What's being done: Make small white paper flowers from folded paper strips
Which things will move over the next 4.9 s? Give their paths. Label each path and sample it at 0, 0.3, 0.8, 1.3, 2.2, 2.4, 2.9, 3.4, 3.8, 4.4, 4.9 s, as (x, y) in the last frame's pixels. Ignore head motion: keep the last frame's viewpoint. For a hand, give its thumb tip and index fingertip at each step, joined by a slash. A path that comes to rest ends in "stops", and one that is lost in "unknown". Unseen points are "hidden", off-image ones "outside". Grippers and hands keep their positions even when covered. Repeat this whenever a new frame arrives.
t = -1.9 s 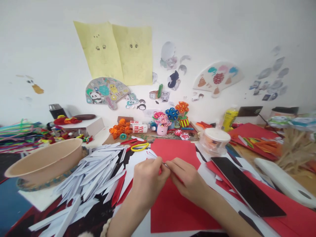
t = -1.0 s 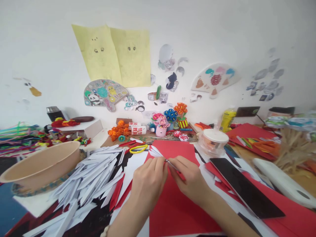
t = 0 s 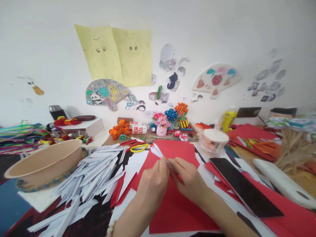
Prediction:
left hand: (160, 167)/(167, 170) (161, 157)/(162, 161) (159, 153)/(158, 163) (161, 161)/(160, 166) (161, 169)/(160, 177) (161, 167)/(159, 176) (158, 167)/(157, 173) (156, 155)/(154, 162) (160, 152)/(159, 163) (164, 163)/(161, 168) (159, 162)/(161, 169)
right hand: (172, 168)/(168, 171) (173, 164)/(166, 160) (168, 161)/(166, 172) (168, 162)/(173, 176) (166, 169)/(172, 183) (166, 169)/(173, 183) (168, 169)/(179, 182) (172, 158)/(175, 169) (172, 160)/(172, 168) (171, 157)/(167, 162) (169, 161)/(164, 164)

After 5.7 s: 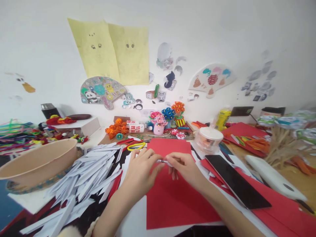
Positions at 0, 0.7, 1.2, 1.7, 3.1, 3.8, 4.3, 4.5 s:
tied bundle of folded white and red paper strips: (163, 161) (166, 162) (165, 171) (164, 169) (162, 156) (160, 162) (162, 156) (163, 155)
left hand: (162, 163)/(163, 163) (163, 163)/(167, 167) (160, 167)/(163, 175) (160, 167)/(163, 174) (157, 160)/(159, 164) (157, 166)/(159, 173) (158, 161)/(159, 168) (158, 159)/(159, 162)
right hand: (167, 156)/(165, 166) (169, 154)/(174, 170) (165, 171)/(169, 180) (164, 169)/(167, 177) (165, 160)/(157, 161) (162, 166)/(164, 178) (165, 158)/(164, 168) (168, 156)/(166, 166)

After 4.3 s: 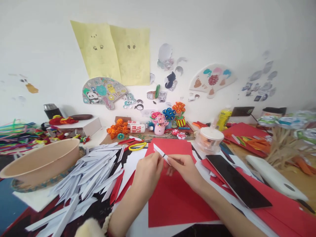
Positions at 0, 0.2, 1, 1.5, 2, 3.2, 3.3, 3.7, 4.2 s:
left hand: (159, 161)/(160, 168) (160, 159)/(160, 162) (161, 165)/(160, 174) (158, 156)/(160, 153) (158, 155)/(158, 154) (161, 163)/(162, 171) (160, 162)/(162, 170) (163, 158)/(164, 162) (159, 159)/(162, 157)
right hand: (167, 158)/(165, 168) (170, 155)/(168, 166) (168, 160)/(174, 175) (171, 157)/(173, 167) (168, 158)/(167, 164) (167, 164)/(163, 171) (167, 164)/(162, 167) (173, 153)/(170, 164) (168, 162)/(165, 168)

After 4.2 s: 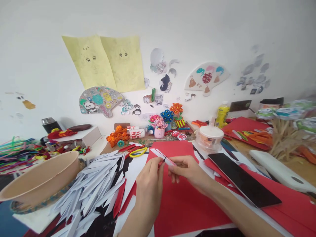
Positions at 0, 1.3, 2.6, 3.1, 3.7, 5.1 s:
tied bundle of folded white and red paper strips: (164, 159) (165, 164) (167, 177) (168, 170) (169, 173) (169, 173)
left hand: (160, 165)/(163, 162) (160, 172)/(162, 181) (169, 182)/(165, 190) (162, 171)/(166, 174) (167, 170)/(168, 172) (165, 168)/(162, 182)
right hand: (168, 168)/(166, 174) (167, 170)/(172, 183) (171, 179)/(176, 186) (172, 172)/(173, 180) (170, 177)/(173, 182) (169, 177)/(177, 189)

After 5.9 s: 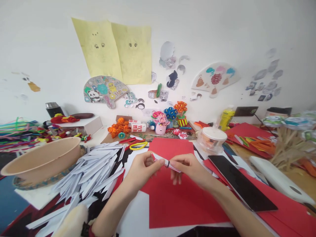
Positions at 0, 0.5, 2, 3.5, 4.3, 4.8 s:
tied bundle of folded white and red paper strips: (168, 163) (167, 168) (164, 159) (166, 153) (171, 161) (164, 161)
left hand: (167, 160)/(161, 166) (169, 164)/(161, 171) (161, 162)/(162, 166) (160, 159)/(163, 159) (165, 161)/(171, 151) (157, 157)/(159, 152)
right hand: (170, 163)/(170, 174) (168, 169)/(166, 175) (168, 166)/(165, 171) (170, 157)/(167, 169) (173, 157)/(179, 176) (166, 163)/(167, 174)

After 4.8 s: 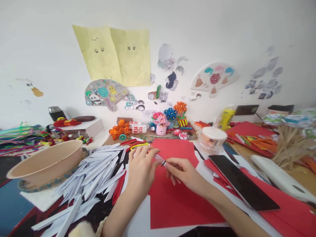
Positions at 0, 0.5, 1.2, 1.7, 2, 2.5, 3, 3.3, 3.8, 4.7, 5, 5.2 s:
tied bundle of folded white and red paper strips: (164, 162) (164, 160) (165, 162) (165, 161) (166, 159) (165, 158) (168, 152) (166, 152) (164, 156) (163, 159) (166, 158) (168, 160)
left hand: (158, 158)/(160, 153) (159, 162)/(162, 166) (160, 168)/(163, 176) (161, 163)/(162, 170) (156, 156)/(155, 155) (157, 154)/(154, 157) (159, 154)/(156, 150) (162, 157)/(163, 158) (158, 162)/(163, 169) (158, 165)/(162, 172) (156, 156)/(162, 149) (159, 160)/(163, 158)
right hand: (166, 164)/(167, 174) (165, 165)/(170, 176) (167, 170)/(171, 179) (169, 166)/(170, 175) (169, 162)/(172, 172) (171, 160)/(169, 158) (176, 154)/(172, 154) (170, 160)/(165, 157) (167, 164)/(164, 169) (166, 166)/(164, 174) (170, 158)/(169, 167) (172, 157)/(173, 170)

